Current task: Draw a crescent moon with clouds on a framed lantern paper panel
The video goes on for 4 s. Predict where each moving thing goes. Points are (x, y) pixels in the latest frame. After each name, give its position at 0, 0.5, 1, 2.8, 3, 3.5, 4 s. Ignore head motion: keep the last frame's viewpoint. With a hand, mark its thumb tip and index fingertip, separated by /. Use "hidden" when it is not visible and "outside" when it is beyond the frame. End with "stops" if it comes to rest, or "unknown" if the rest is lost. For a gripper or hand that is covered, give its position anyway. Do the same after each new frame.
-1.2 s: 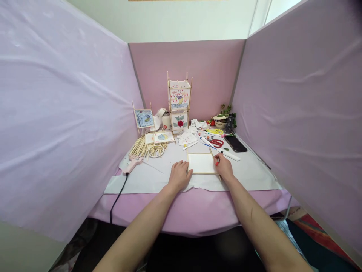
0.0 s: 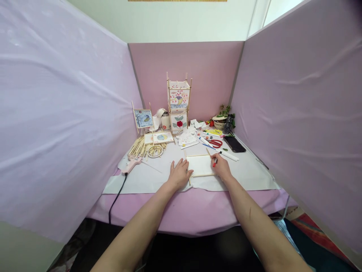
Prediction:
red-capped pen: (217, 159) (215, 159) (217, 160) (196, 154) stops
left hand: (191, 170)/(191, 165) (192, 170)/(190, 165) (194, 170)/(192, 165) (197, 156)/(197, 162) stops
right hand: (213, 160)/(211, 159) (213, 161)/(210, 159) (213, 161)/(211, 159) (234, 139)/(240, 147) (235, 143)/(240, 151) (238, 142)/(241, 153) (240, 140)/(239, 145)

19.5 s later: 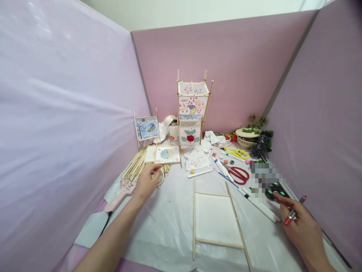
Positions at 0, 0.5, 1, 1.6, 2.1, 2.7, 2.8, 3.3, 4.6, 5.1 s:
blank paper panel with wooden stick frame: (217, 219) (217, 219) (215, 216) (209, 200) (208, 195) (208, 202) stops
red-capped pen: (295, 211) (279, 223) (250, 235) (239, 213) (240, 207) (247, 216) stops
slim white pen: (201, 173) (201, 173) (201, 173) (201, 173) (201, 173) (201, 173) (201, 173) (195, 171) (223, 191) (220, 193)
left hand: (161, 170)/(163, 168) (196, 252)/(198, 222) (204, 238)/(202, 212) (200, 217)/(197, 199) (198, 212)/(196, 196) (197, 214)/(195, 204) (196, 214)/(196, 204) (196, 215)/(197, 203) (207, 214)/(201, 184) (192, 198)/(196, 182)
right hand: (281, 205)/(278, 196) (265, 217)/(260, 206) (236, 235)/(235, 219) (229, 214)/(227, 202) (232, 205)/(229, 197) (256, 210)/(235, 193) (242, 195)/(231, 182) (204, 173)/(204, 173) (214, 190)/(215, 192) (213, 191)/(211, 189)

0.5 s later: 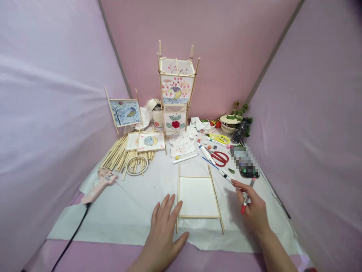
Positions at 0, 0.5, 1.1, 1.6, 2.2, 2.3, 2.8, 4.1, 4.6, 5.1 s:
blank paper panel with wooden stick frame: (197, 196) (197, 197) (192, 184) (191, 179) (190, 185) stops
red-capped pen: (248, 196) (225, 208) (217, 192) (219, 187) (224, 194) stops
slim white pen: (185, 159) (185, 159) (185, 159) (185, 159) (185, 159) (185, 159) (179, 157) (204, 175) (201, 177) (201, 179)
left hand: (179, 228)/(181, 204) (186, 216)/(185, 194) (184, 199)/(181, 183) (182, 195)/(180, 180) (180, 196)/(179, 188) (180, 196)/(180, 188) (179, 197)/(181, 187) (190, 195)/(184, 170) (175, 183)/(180, 168) (177, 183)/(184, 181)
right hand: (238, 193)/(235, 184) (214, 210)/(214, 197) (209, 193)/(208, 184) (212, 186)/(210, 179) (231, 188)/(215, 176) (221, 177)/(212, 166) (188, 159)/(188, 159) (196, 174)/(197, 176) (195, 175)/(193, 173) (194, 177)/(192, 179)

